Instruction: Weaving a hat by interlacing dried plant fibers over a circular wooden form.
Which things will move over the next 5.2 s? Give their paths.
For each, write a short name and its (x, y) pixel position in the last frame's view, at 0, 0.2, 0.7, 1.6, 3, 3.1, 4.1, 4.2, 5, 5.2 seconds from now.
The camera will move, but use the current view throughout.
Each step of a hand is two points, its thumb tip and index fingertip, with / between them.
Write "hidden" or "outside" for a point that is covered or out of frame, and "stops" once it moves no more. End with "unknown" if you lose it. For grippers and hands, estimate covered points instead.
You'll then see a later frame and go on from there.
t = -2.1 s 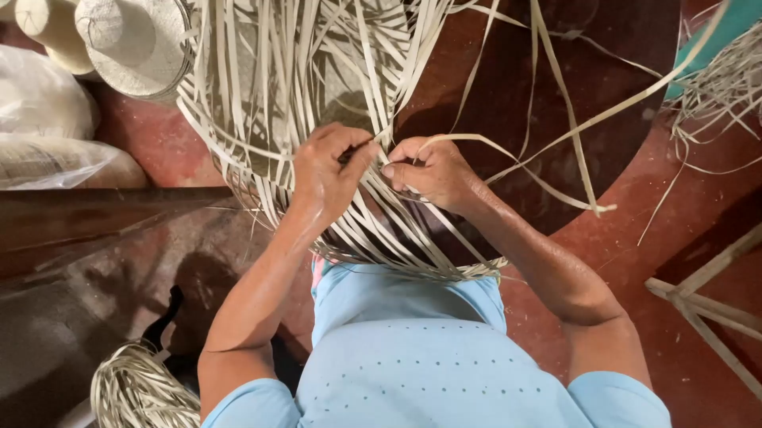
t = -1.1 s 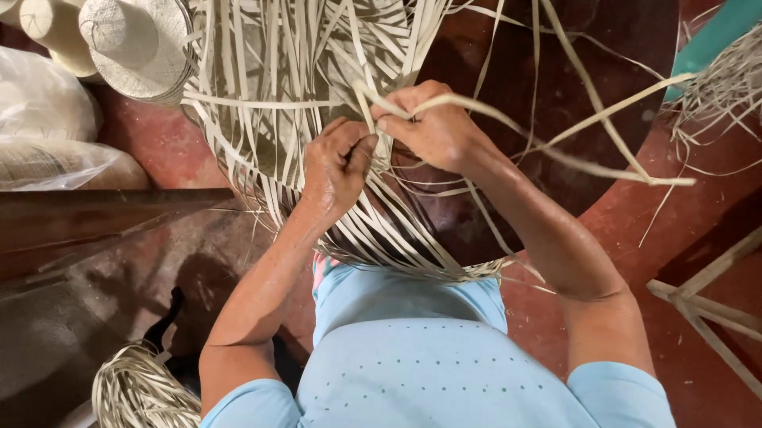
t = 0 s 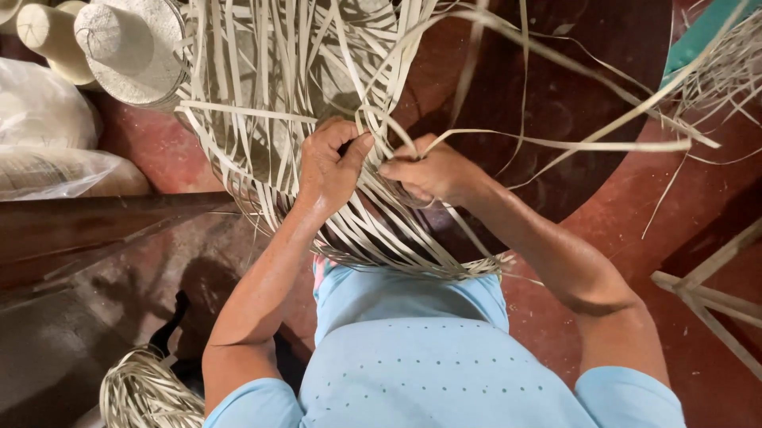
partly woven straw hat with loose fiber strips: (317, 95) (317, 95) (324, 98) (324, 100) (320, 100) (318, 101) (317, 103) (315, 103) (334, 101) (337, 104)
left hand: (371, 135)/(362, 151) (372, 135)/(361, 155) (381, 143)/(357, 169) (381, 133)/(353, 157) (367, 131)/(365, 146) (371, 130)/(373, 136) (382, 142)/(367, 161) (383, 142)/(364, 159) (329, 76)/(361, 83) (287, 39)/(312, 20)
right hand: (382, 173)/(398, 188) (389, 173)/(393, 169) (391, 115)/(365, 110) (392, 170)/(396, 176) (397, 124)/(391, 124) (385, 122)/(380, 117) (405, 193)/(427, 160) (428, 214)/(467, 169) (437, 189)/(429, 202) (416, 187)/(428, 199)

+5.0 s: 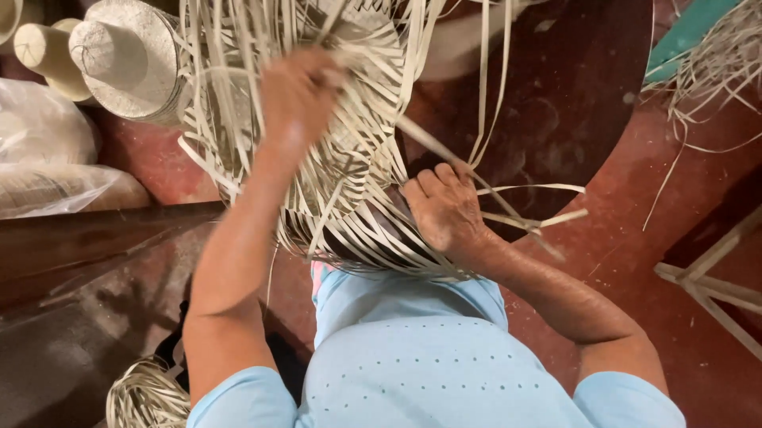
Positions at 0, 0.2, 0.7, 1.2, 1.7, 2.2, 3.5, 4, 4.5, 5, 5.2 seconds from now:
partly woven straw hat with loose fiber strips: (319, 107) (322, 110) (312, 107) (309, 101) (304, 99) (304, 98) (307, 97) (301, 100) (293, 97) stops
left hand: (314, 82)/(345, 88) (269, 49)/(292, 29) (373, 161)/(362, 151) (388, 137)/(373, 120) (385, 134)/(363, 107) (369, 142)/(365, 130) (368, 135)/(346, 141) (350, 148)/(348, 153) (343, 147)/(347, 158) (336, 144)/(326, 167) (349, 149)/(341, 157)
right hand: (426, 190)/(419, 204) (406, 189)/(418, 201) (389, 187)/(401, 196) (382, 194)/(393, 194) (381, 142)/(370, 118) (377, 142)/(372, 137) (355, 176)/(393, 171) (352, 182)/(389, 172) (348, 131)/(373, 133) (343, 125)/(358, 137) (337, 127)/(353, 140)

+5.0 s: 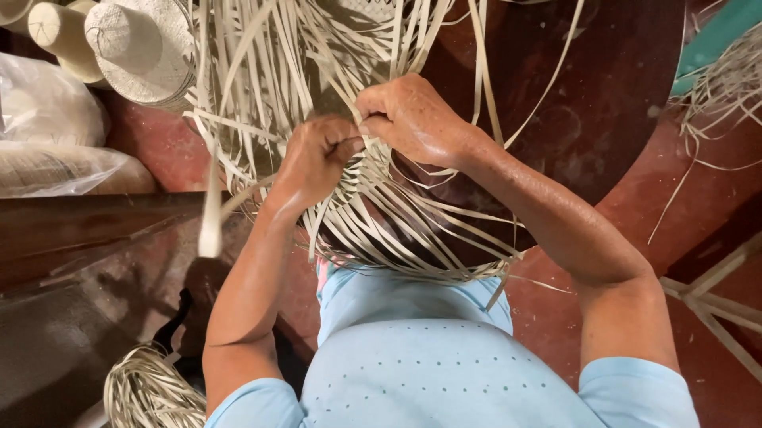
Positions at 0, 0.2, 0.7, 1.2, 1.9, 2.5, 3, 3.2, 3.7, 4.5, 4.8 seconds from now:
left hand: (356, 140)/(346, 163) (370, 146)/(361, 154) (369, 144)/(371, 148) (371, 144)/(377, 144) (365, 144)/(369, 156) (373, 138)/(364, 153) (380, 141)/(363, 151) (381, 148)/(364, 148) (377, 136)/(364, 151) (373, 126)/(355, 150) (380, 131)/(361, 144)
right hand: (365, 121)/(381, 134) (360, 123)/(375, 137) (380, 166)/(377, 159) (385, 169)/(386, 168) (376, 121)/(369, 113) (387, 168)/(400, 178) (390, 169)/(395, 170) (399, 150)/(390, 148) (395, 118)/(385, 123) (395, 173)/(394, 160) (401, 123)/(402, 127)

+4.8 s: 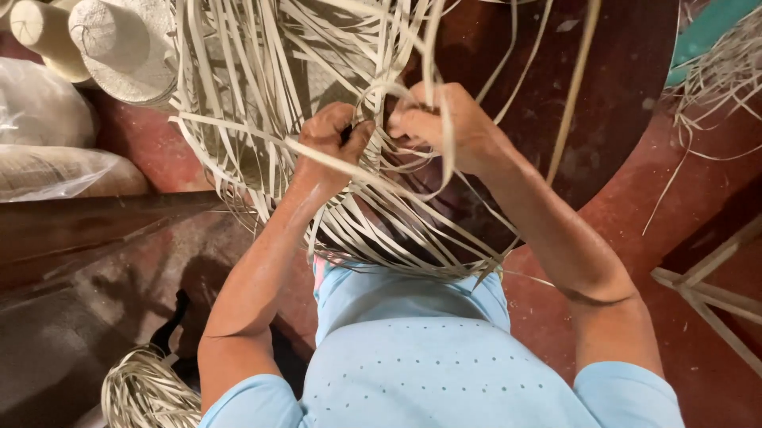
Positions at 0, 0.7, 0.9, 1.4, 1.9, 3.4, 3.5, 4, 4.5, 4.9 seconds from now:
partly woven straw hat with loose fiber strips: (307, 90) (307, 90) (306, 91) (300, 90) (301, 92) (325, 95) (328, 98) (329, 94) (320, 100) (325, 100)
left hand: (373, 127)/(353, 141) (365, 140)/(363, 142) (358, 119)/(353, 145) (366, 116)/(349, 134) (372, 125)/(356, 145) (323, 57)/(345, 68) (272, 8)/(279, 25) outside (189, 199)/(200, 205) (301, 183)/(281, 180)
right hand: (393, 119)/(395, 124) (384, 114)/(377, 115) (379, 115)/(380, 116) (358, 107)/(364, 109) (386, 178)/(393, 164) (446, 183)/(428, 198) (449, 189)/(428, 195) (434, 185)/(425, 184) (416, 181)/(423, 178) (427, 188)/(414, 168)

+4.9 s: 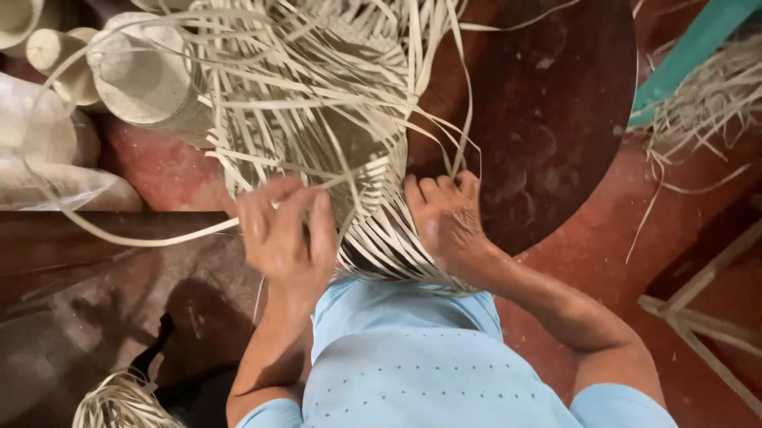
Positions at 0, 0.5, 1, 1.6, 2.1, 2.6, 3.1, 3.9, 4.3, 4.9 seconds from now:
partly woven straw hat with loose fiber strips: (333, 119) (321, 91) (385, 47) (408, 82) (415, 90) (428, 84) (434, 84) (395, 87) (389, 79) (383, 76)
left hand: (313, 186)/(296, 181) (288, 189)/(204, 170) (305, 130)/(297, 78) (140, 144)/(150, 146) (322, 159)/(331, 155) (387, 82)/(364, 107) (463, 2)/(456, 14) (207, 65)/(168, 51) (436, 169)/(408, 158) (410, 155)/(403, 164)
right hand: (424, 201)/(412, 181) outside/(413, 3) (496, 20)/(499, 17) (535, 48)/(528, 56) (541, 47)/(543, 64) (537, 44)/(552, 57) (536, 43)/(541, 51) (520, 40)/(524, 58) (510, 21)/(518, 44) (396, 187)/(416, 144)

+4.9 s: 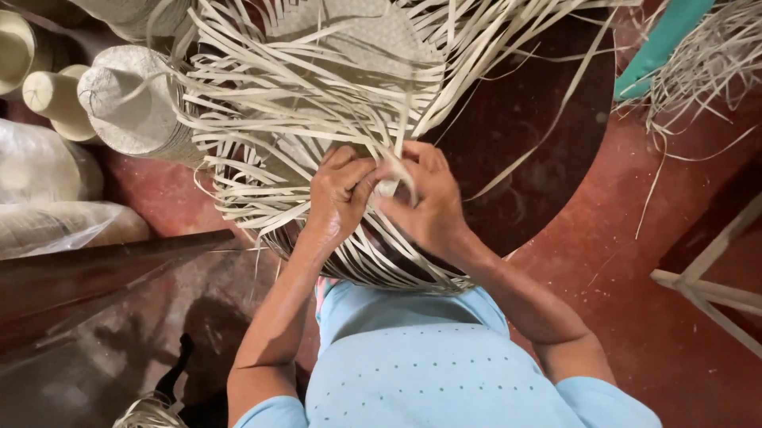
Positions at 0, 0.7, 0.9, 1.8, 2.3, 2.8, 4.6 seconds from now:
left hand: (386, 168)/(380, 178) (392, 164)/(374, 181) (390, 166)/(374, 186) (390, 156)/(343, 171) (403, 156)/(389, 165) (393, 157)/(365, 165) (396, 173)/(369, 157)
right hand: (374, 202)/(388, 158) (398, 164)/(392, 147) (390, 176)/(390, 161) (597, 94)/(677, 90) (393, 162)/(389, 145) (395, 160)/(393, 146) (385, 194)/(394, 189)

